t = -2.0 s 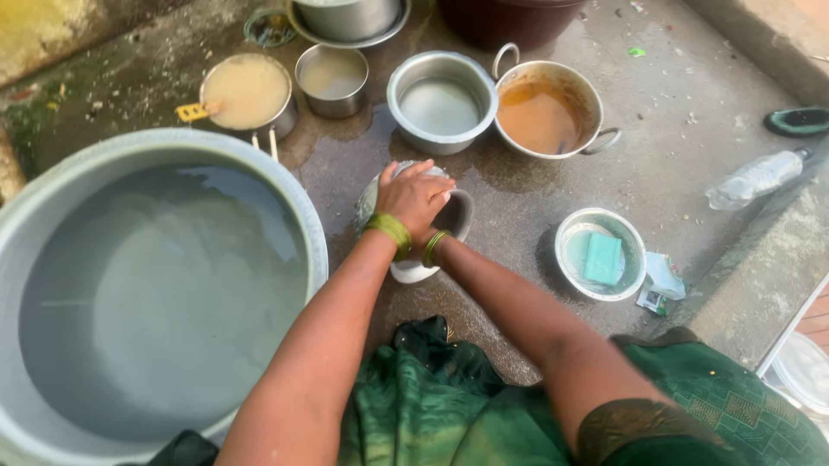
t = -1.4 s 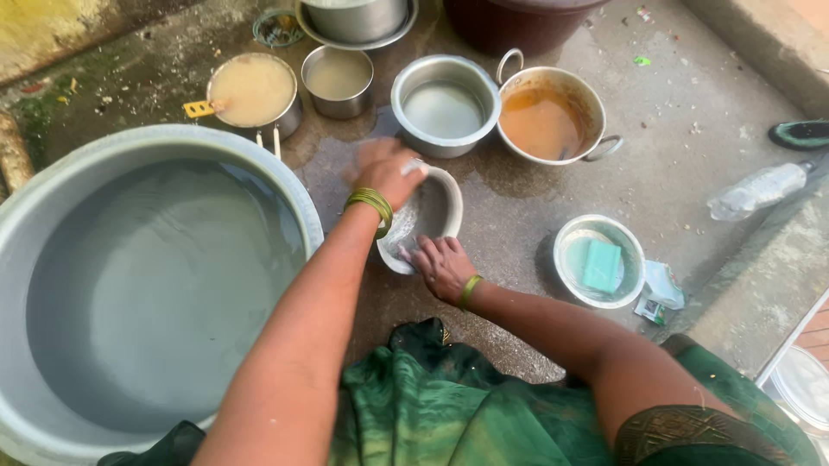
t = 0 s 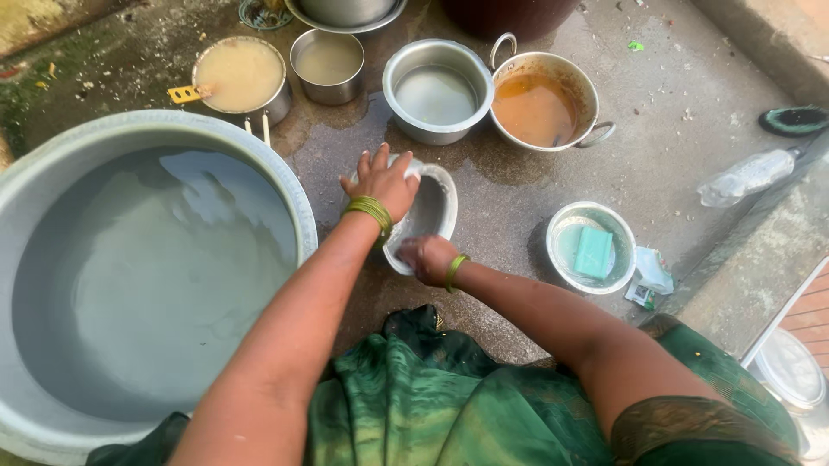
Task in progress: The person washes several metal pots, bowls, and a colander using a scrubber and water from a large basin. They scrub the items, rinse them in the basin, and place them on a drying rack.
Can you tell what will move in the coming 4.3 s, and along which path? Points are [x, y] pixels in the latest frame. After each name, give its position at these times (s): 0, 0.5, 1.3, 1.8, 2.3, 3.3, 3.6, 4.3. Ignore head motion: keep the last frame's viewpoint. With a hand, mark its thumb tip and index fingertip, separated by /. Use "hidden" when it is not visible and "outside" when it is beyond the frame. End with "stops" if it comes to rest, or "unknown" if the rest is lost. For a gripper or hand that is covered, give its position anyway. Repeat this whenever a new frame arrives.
round-bellied aluminium pot: [408, 215] [409, 205] [325, 144] stops
medium wide-rimmed aluminium pot: [438, 89] [438, 89] [438, 89] [428, 99] [418, 43] [425, 198] [426, 208] [430, 209]
pink and grey scrubber: [409, 252] [405, 244] [570, 244] [563, 248] [558, 252] [407, 244] hidden hidden
left hand: [409, 184]/[405, 160] [393, 181]/[408, 155] [408, 126]/[417, 102] [431, 131]/[430, 129] [351, 42]/[355, 50] [423, 175]/[416, 141] [427, 178]/[432, 151] [426, 170]/[433, 154]
right hand: [397, 259]/[390, 251] [402, 246]/[395, 242] [566, 276]/[557, 243] [563, 278]/[547, 242] [566, 268]/[547, 249] [403, 257]/[394, 239] [395, 252]/[389, 237] [400, 216]/[400, 222]

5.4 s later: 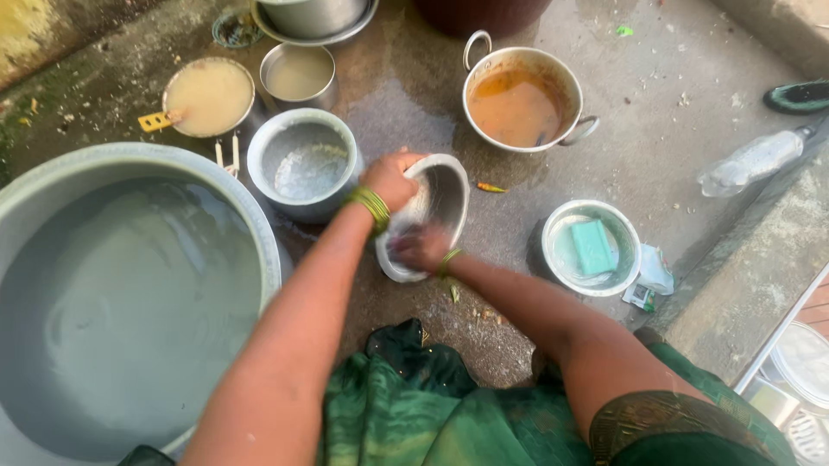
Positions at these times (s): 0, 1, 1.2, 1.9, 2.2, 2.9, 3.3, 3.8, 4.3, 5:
medium wide-rimmed aluminium pot: [420, 216] [430, 193] [432, 195] [429, 202] [431, 195] [433, 206] [434, 208] [427, 206] [437, 260] [469, 283]
pink and grey scrubber: [404, 247] [412, 226] [428, 243] [418, 257] [444, 230] [427, 220] [418, 214] hidden hidden hidden
left hand: [421, 188]/[432, 161] [408, 164]/[401, 141] [419, 165]/[413, 144] [414, 172]/[403, 151] [430, 156]/[433, 146] [424, 156]/[431, 151] [423, 164]/[431, 159] [403, 178]/[390, 157] [411, 172]/[414, 196] [404, 193]/[417, 194]
right hand: [397, 251]/[399, 238] [412, 240]/[415, 228] [417, 250]/[409, 238] [400, 269]/[400, 242] [430, 245]/[421, 227] [403, 195]/[402, 192] [403, 220]/[407, 213] [407, 197]/[392, 201] [433, 227]/[440, 201] [540, 171]/[502, 168]

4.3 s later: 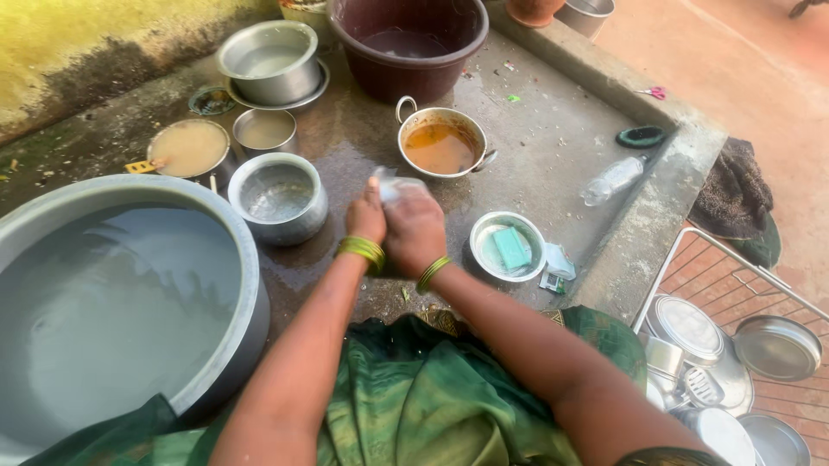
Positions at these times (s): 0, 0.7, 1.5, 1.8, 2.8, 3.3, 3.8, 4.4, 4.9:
medium wide-rimmed aluminium pot: [392, 214] [414, 210] [394, 186] [368, 160] [380, 114] stops
small steel bowl: [264, 131] [264, 131] [264, 131] [264, 131] hidden hidden hidden [391, 190] [387, 172]
pink and grey scrubber: hidden hidden [487, 203] [517, 189] [510, 187] [499, 184] [522, 203] [547, 223] [536, 216]
turquoise soap bar: [512, 247] [512, 247] [512, 247] [512, 247] [512, 247] [512, 247] [512, 247] [527, 230] [521, 234]
left hand: [373, 178]/[376, 202] [368, 179]/[378, 186] [423, 221]/[419, 215] [391, 203]/[390, 195] unknown
right hand: [391, 215]/[396, 195] [466, 168]/[440, 170] [501, 179]/[498, 185] [533, 180]/[511, 187] [518, 164]/[493, 178] [499, 182]/[495, 183] [502, 223]/[502, 220] [532, 235]/[534, 218] [532, 209]/[550, 224]

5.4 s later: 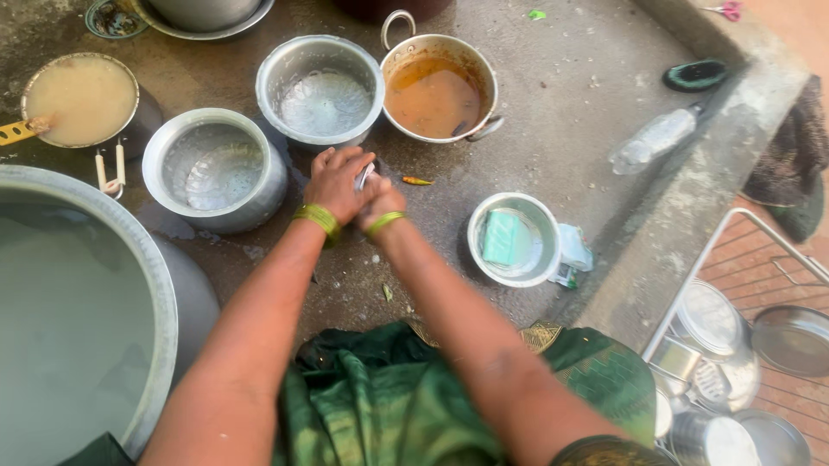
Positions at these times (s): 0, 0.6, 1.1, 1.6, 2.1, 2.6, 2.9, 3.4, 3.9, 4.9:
small steel bowl: [360, 185] [370, 193] [379, 221] [382, 199] [362, 198] [376, 201] [366, 222] [370, 201] [396, 235] [416, 232]
pink and grey scrubber: [460, 192] [370, 172] [365, 193] [360, 214] [355, 235] [364, 227] [371, 220] [388, 205] hidden hidden
left hand: [384, 181]/[371, 152] [350, 177]/[349, 163] [337, 212]/[336, 196] [362, 186]/[367, 152] [362, 181]/[366, 149] [370, 179]/[385, 162] [330, 155]/[359, 174] [316, 149]/[346, 155] [401, 175]/[396, 201] [433, 194]/[413, 211]
right hand: [348, 215]/[351, 200] [343, 183]/[348, 179] [381, 240]/[384, 232] [357, 227]/[359, 208] [338, 243]/[342, 224] [365, 254]/[362, 218] [377, 193]/[374, 182] [403, 189]/[391, 189] [415, 184]/[417, 165] [446, 190]/[412, 184]

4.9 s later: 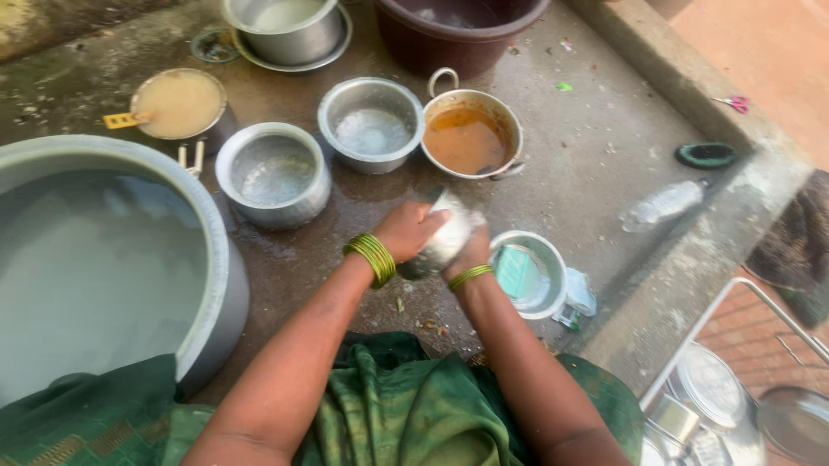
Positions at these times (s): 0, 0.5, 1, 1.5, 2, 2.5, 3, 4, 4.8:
small steel bowl: [438, 236] [364, 205] [348, 170] stops
large wide-rimmed aluminium pot: [284, 23] [284, 23] [284, 23] [308, 27] [309, 19] [287, 10] outside [401, 244] [401, 199]
pink and grey scrubber: hidden [429, 245] [442, 257] [443, 243] [436, 242] [433, 238] [384, 248] [409, 245] [388, 260]
left hand: [455, 208]/[436, 223] [403, 237]/[397, 233] [309, 74]/[289, 48] [293, 44]/[269, 31] [272, 20]/[238, 21] [206, 7]/[220, 34] [126, 22]/[222, 33] [379, 230]/[400, 215] [404, 171]/[419, 149]
right hand: [466, 213]/[438, 204] [443, 216]/[421, 232] [450, 226]/[436, 233] [446, 223]/[435, 228] [437, 222]/[429, 225] [436, 218]/[426, 221] [392, 220]/[375, 234] [416, 216]/[400, 223] [382, 260]/[378, 246]

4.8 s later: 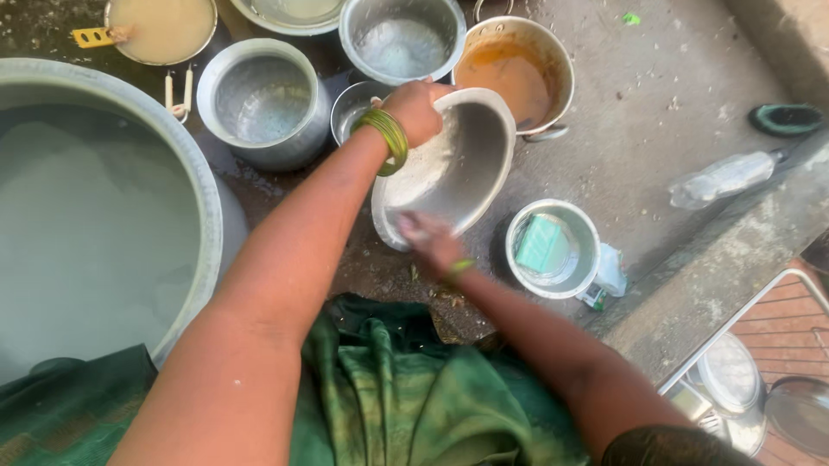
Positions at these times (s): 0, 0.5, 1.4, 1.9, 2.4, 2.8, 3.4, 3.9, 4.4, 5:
large wide-rimmed aluminium pot: [438, 168] [441, 149] [438, 191] [434, 196] [436, 195] [430, 200] [439, 195] [442, 196] [441, 188] [446, 186]
pink and grey scrubber: [411, 227] [417, 212] [457, 204] [458, 186] [449, 183] [454, 177] [463, 182] [551, 238] [538, 231] [536, 239]
left hand: [437, 124]/[457, 97] [447, 115]/[466, 87] [434, 155]/[444, 146] [444, 194]/[433, 166] [446, 208]/[435, 171] [439, 194]/[433, 181] [435, 179]/[428, 172] [431, 172]/[449, 127] [425, 165]/[449, 121] [431, 157]/[450, 114]
right hand: [404, 228]/[400, 210] [402, 239]/[412, 207] [454, 207]/[449, 183] [488, 171]/[465, 161] [469, 174]/[463, 182] [469, 173]/[460, 176] [491, 189]/[475, 180] [526, 240]/[537, 223] [534, 238]/[539, 215] [522, 240]/[527, 236]

